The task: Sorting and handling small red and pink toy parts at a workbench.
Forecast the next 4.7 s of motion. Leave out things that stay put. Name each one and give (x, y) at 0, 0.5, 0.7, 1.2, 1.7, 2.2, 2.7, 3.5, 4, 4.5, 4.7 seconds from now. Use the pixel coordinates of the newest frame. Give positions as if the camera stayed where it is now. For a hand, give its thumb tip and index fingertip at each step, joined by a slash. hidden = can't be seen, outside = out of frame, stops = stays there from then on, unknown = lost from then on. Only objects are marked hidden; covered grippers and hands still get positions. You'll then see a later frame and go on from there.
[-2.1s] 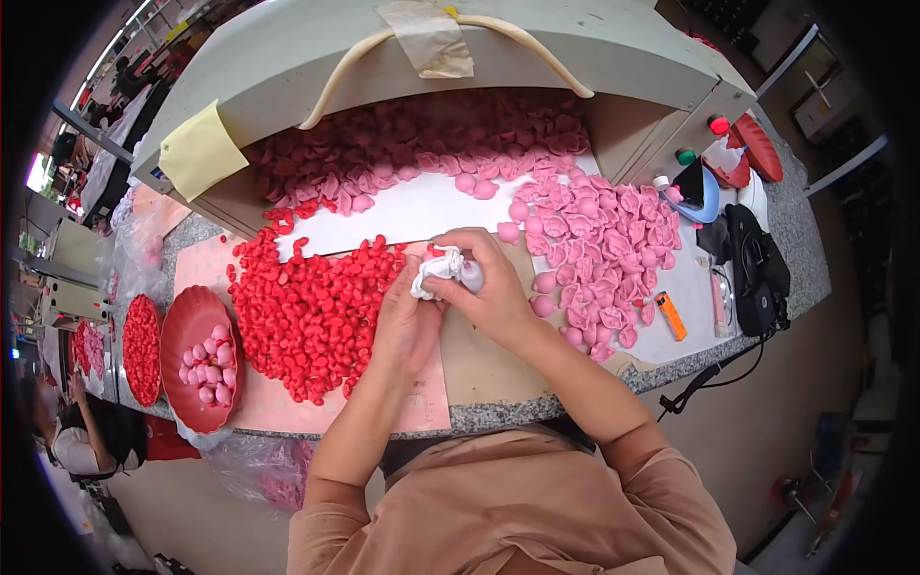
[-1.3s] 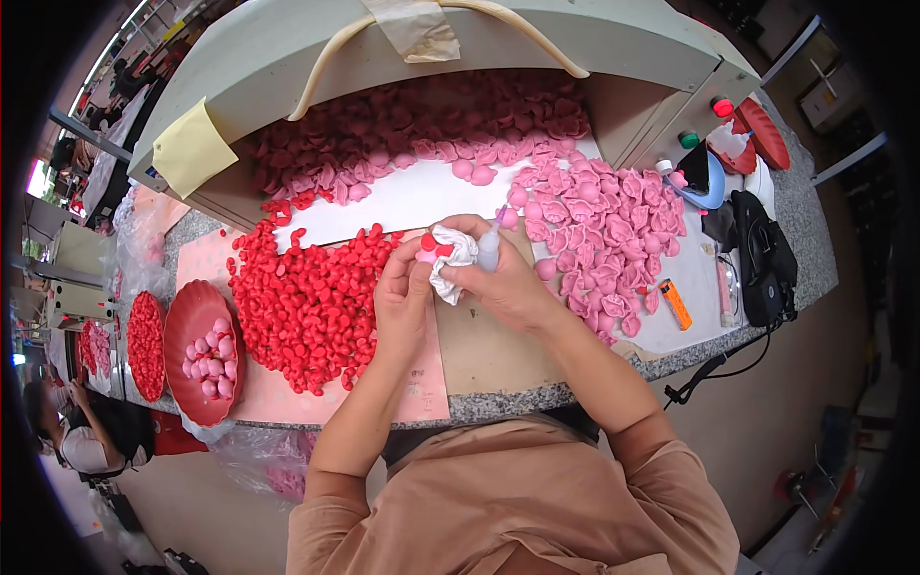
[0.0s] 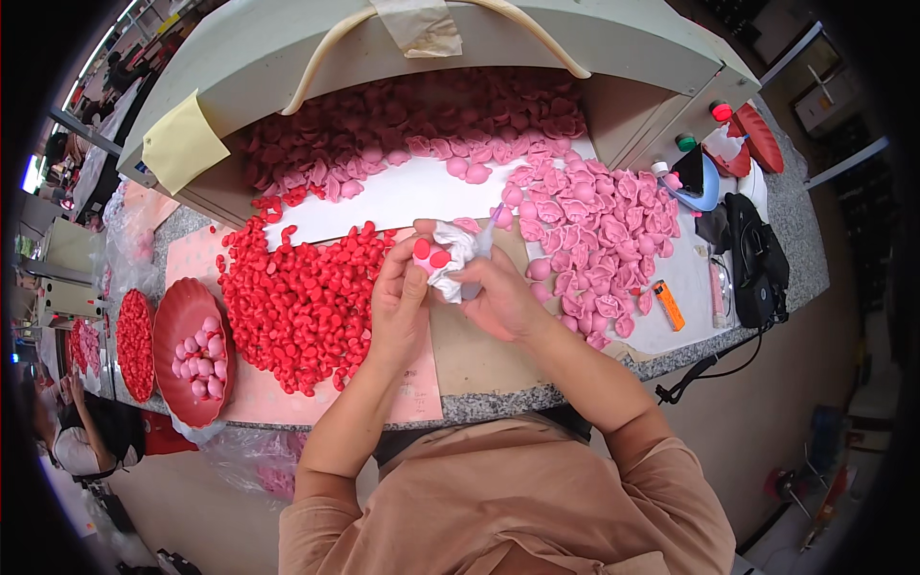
small translucent glue bottle: (482, 247) (514, 232) (507, 234) (466, 249) (465, 259) (483, 264) (475, 254) (498, 244) (490, 253) (487, 255) (467, 257)
crumpled white tissue: (451, 257) (490, 210) (481, 220) (429, 241) (433, 243) (461, 219) (448, 224) (480, 210) (423, 286) hidden hidden
round pink toy with red feet: (430, 256) (410, 242) (416, 243) (412, 245) (412, 250) (421, 251) (427, 256) (424, 249) (407, 244) (436, 248) (414, 255)
left hand: (415, 268)/(422, 241) (397, 253)/(407, 223) (399, 251)/(415, 222) (412, 262)/(428, 233) (410, 261)/(432, 232) (422, 264)/(413, 233) (437, 268)/(423, 245) (433, 266)/(416, 235) (411, 257)/(394, 226) (434, 264)/(426, 239) (416, 270)/(405, 247)
right hand: (456, 265)/(427, 224) (499, 213)/(477, 192) (488, 217)/(468, 198) (435, 258)/(428, 232) (434, 252)/(422, 230) (469, 233)/(439, 213) (448, 244)/(434, 237) (487, 213)/(467, 209) (449, 267)/(447, 227) (449, 253)/(443, 237) (430, 263)/(422, 247)

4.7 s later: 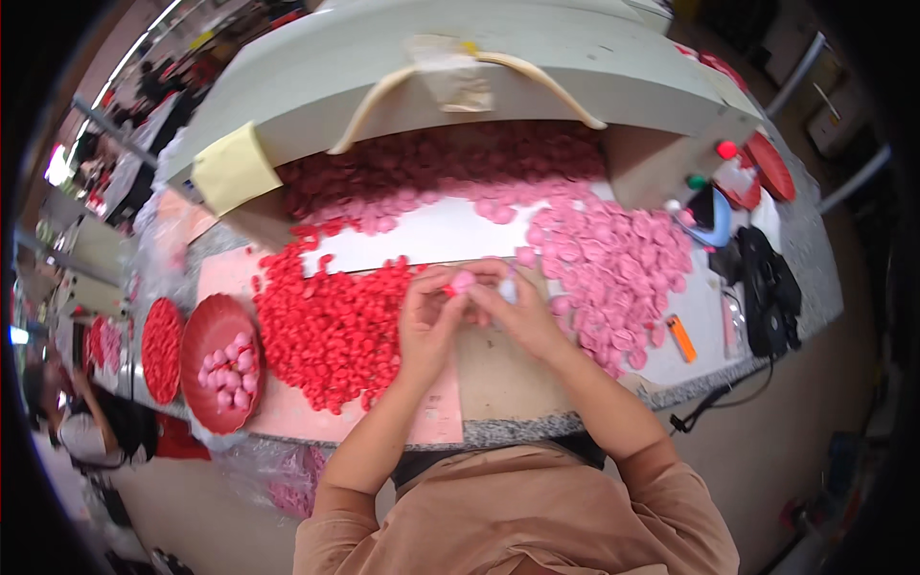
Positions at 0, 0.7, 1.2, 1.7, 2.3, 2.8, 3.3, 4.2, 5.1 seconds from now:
small translucent glue bottle: (507, 289) (538, 290) (542, 289) (543, 289) (544, 290) (545, 278) (535, 283) (529, 286) (526, 288)
round pink toy with red feet: (460, 283) (499, 275) (504, 275) (502, 275) (504, 275) (498, 278) (488, 285) (483, 290) (480, 289)
left hand: (461, 297)/(452, 275) (481, 280)/(490, 265) (490, 284)/(497, 266) (490, 286)/(493, 269) (493, 288)/(494, 269) (487, 289)/(491, 272) (477, 296)/(475, 277) (473, 299)/(472, 281) (473, 297)/(470, 283)
right hand: (474, 292)/(467, 277) (513, 269)/(504, 254) (515, 271)/(509, 249) (515, 276)/(506, 253) (516, 275)/(509, 249) (505, 280)/(500, 260) (499, 292)/(491, 265) (495, 296)/(485, 272) (491, 294)/(483, 269)

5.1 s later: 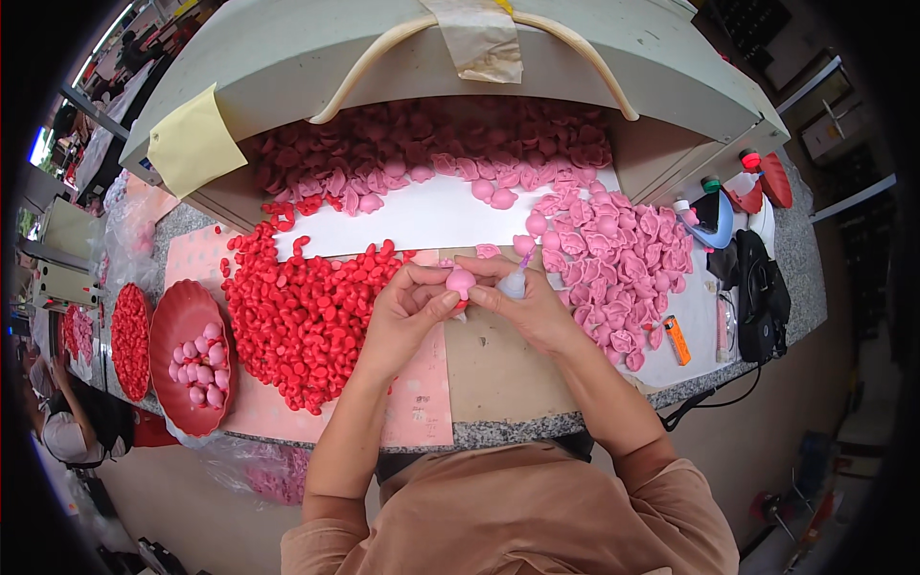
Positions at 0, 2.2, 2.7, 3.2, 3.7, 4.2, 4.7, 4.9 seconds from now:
small translucent glue bottle: (512, 283) (533, 284) (574, 249) (536, 273) (514, 292) (423, 314) (528, 275) (530, 272)
pink toy half shell: (483, 190) (483, 190) (465, 188) (415, 240) (341, 236) (293, 230) (451, 256) (458, 262)
left hand: (452, 294)/(448, 277) (350, 574)/(370, 563) (474, 197)/(475, 173) (381, 248)/(411, 213) (310, 252)/(338, 207) (258, 253)/(280, 208) (415, 258)/(448, 237) (429, 263)/(463, 244)
right hand: (472, 290)/(462, 261) (485, 285)/(491, 258) (542, 231)/(555, 218) (497, 264)/(495, 256) (481, 291)/(476, 276) (418, 309)/(403, 278) (513, 250)/(495, 234) (514, 252)/(497, 235)

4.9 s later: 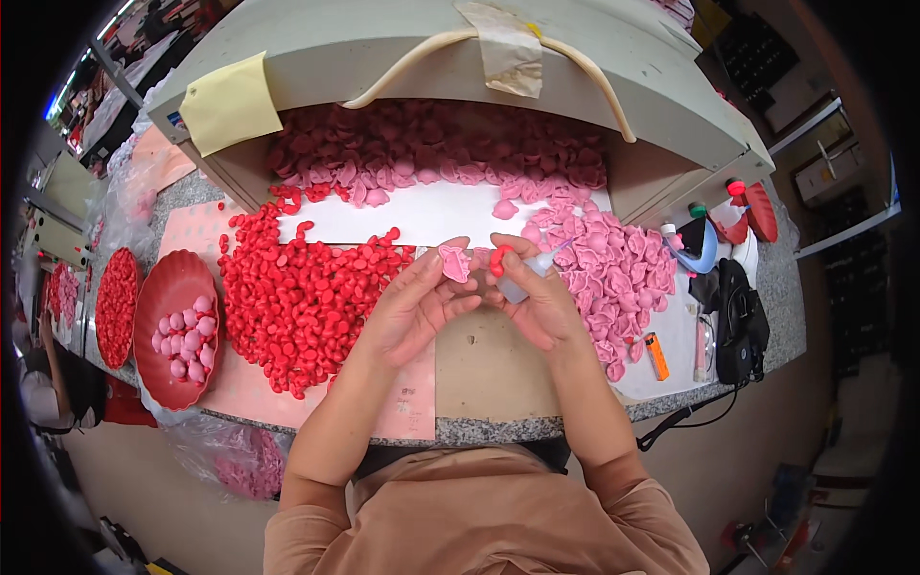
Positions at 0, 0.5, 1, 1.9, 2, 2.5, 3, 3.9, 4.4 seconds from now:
small translucent glue bottle: (523, 276) (522, 274) (525, 272) (507, 285) (506, 287) (499, 286) (493, 292) (490, 296) (519, 256)
pink toy half shell: (454, 263) (460, 269) (458, 267) (459, 277) (460, 278) (457, 271) (451, 294) (452, 258) (441, 256)
red toy feet piece: (500, 260) (479, 262) (485, 259) (474, 269) (474, 269) (471, 272) (465, 271) (462, 270) (424, 265)
left hand: (431, 257)/(463, 244) (441, 264)/(465, 249) (446, 264)/(459, 243) (455, 277)/(455, 267) (454, 278)/(454, 267) (454, 272)/(458, 266) (447, 266)/(455, 271) (448, 276)/(442, 234) (405, 246)/(436, 232)
right hand: (510, 255)/(495, 240) (487, 268)/(483, 251) (491, 270)/(484, 252) (470, 284)/(465, 270) (468, 281)/(463, 270) (465, 281)/(458, 274) (462, 280)/(455, 282) (477, 270)/(458, 272) (504, 266)/(507, 256)

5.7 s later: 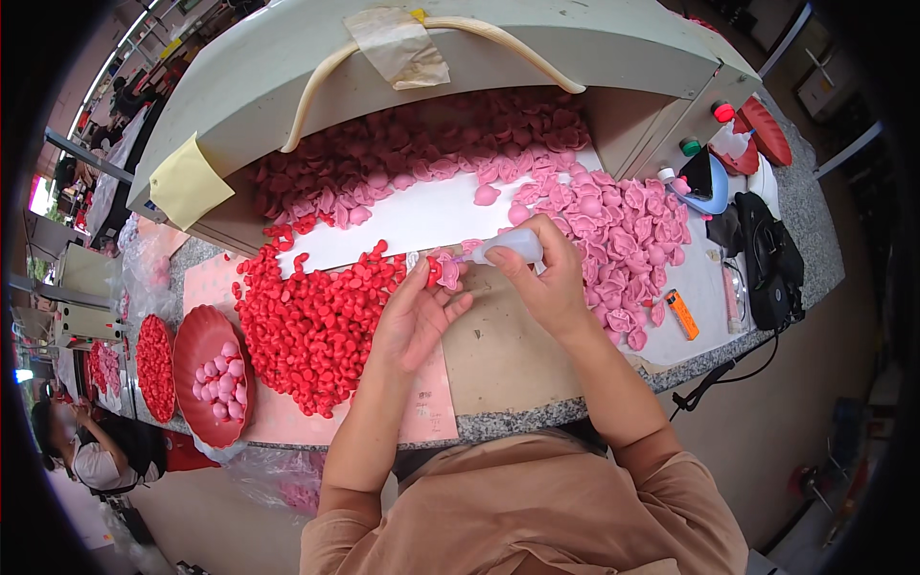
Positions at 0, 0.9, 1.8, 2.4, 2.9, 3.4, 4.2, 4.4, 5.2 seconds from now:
pink toy half shell: (448, 270) (447, 273) (443, 265) (436, 253) (438, 254) (437, 253) (436, 251) (432, 249) (442, 256)
left hand: (420, 263)/(444, 253) (418, 262)/(443, 260) (416, 263)/(438, 247) (429, 272)/(425, 235) (435, 278)/(425, 234) unknown

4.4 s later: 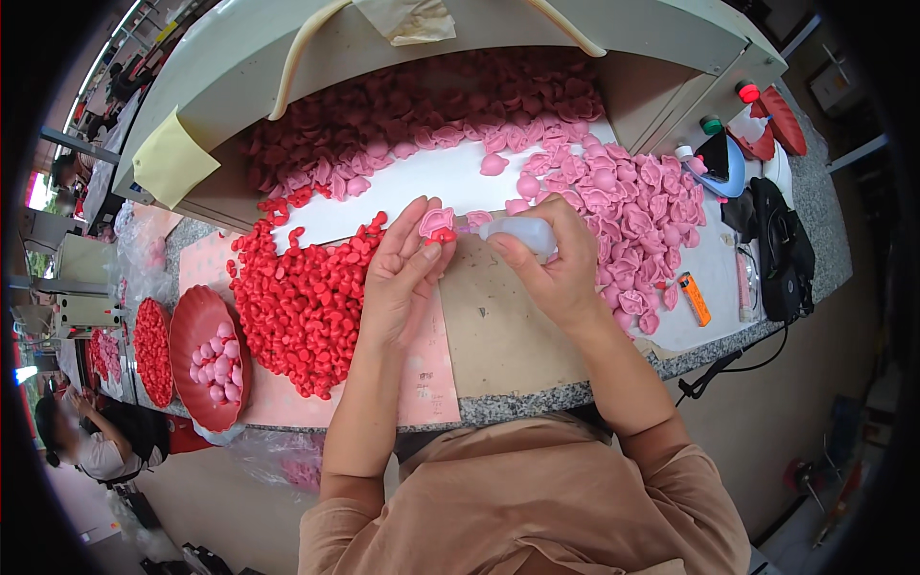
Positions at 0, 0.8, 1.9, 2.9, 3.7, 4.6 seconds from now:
small translucent glue bottle: (520, 236) (526, 227) (568, 211) (515, 253) (513, 284) (528, 253)
pink toy half shell: (436, 221) (445, 229) (399, 219) (396, 206) (431, 209) (465, 243)
red toy feet piece: (441, 236) (440, 244) (395, 233) (394, 219) (423, 222) (459, 253)
pink domed toy half shell: hidden hidden hidden (478, 268) (486, 284) (478, 243)
left hand: (436, 246)/(420, 201) (422, 243)/(433, 209) (372, 231)/(388, 199) (368, 218)/(391, 187) (390, 225)/(414, 196) (439, 243)/(463, 220)
right hand: (492, 242)/(520, 224) (508, 227)/(528, 223) (551, 219)/(564, 203) (485, 277)/(481, 251) (493, 297)/(479, 270) (484, 265)/(476, 229)

